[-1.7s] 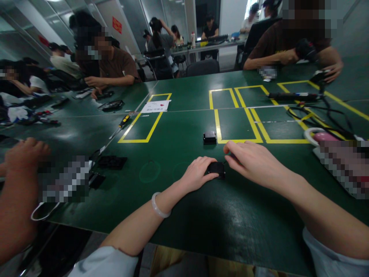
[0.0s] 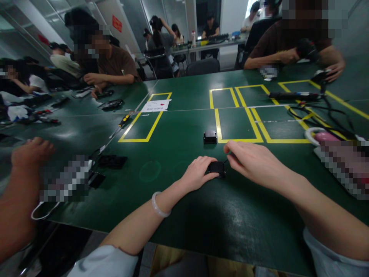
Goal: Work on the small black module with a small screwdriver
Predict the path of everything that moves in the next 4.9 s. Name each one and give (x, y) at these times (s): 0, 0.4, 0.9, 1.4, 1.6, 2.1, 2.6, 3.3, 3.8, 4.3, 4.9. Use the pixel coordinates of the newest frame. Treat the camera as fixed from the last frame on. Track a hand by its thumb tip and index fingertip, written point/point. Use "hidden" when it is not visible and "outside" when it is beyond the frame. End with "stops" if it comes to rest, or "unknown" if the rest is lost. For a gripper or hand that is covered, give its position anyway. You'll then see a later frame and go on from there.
right hand: (228, 156)/(228, 155) (228, 156)/(227, 153) (227, 156)/(229, 155) (228, 154)/(229, 155) (227, 156)/(229, 156) (227, 153)/(228, 151) (219, 157)/(225, 157) (224, 144)/(227, 145) (226, 142)/(226, 144) (226, 143)/(232, 144) (224, 145)/(234, 147)

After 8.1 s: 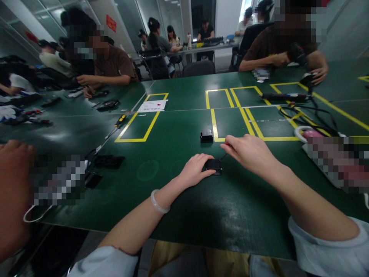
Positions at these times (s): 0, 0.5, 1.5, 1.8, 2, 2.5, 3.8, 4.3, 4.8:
right hand: (223, 146)/(229, 147) (224, 146)/(225, 145) (223, 147)/(224, 145) (225, 145)/(225, 144) (224, 146)/(223, 144) (222, 147)/(226, 147) (223, 146)/(225, 147) (221, 147)/(226, 146) (221, 145)/(223, 142)

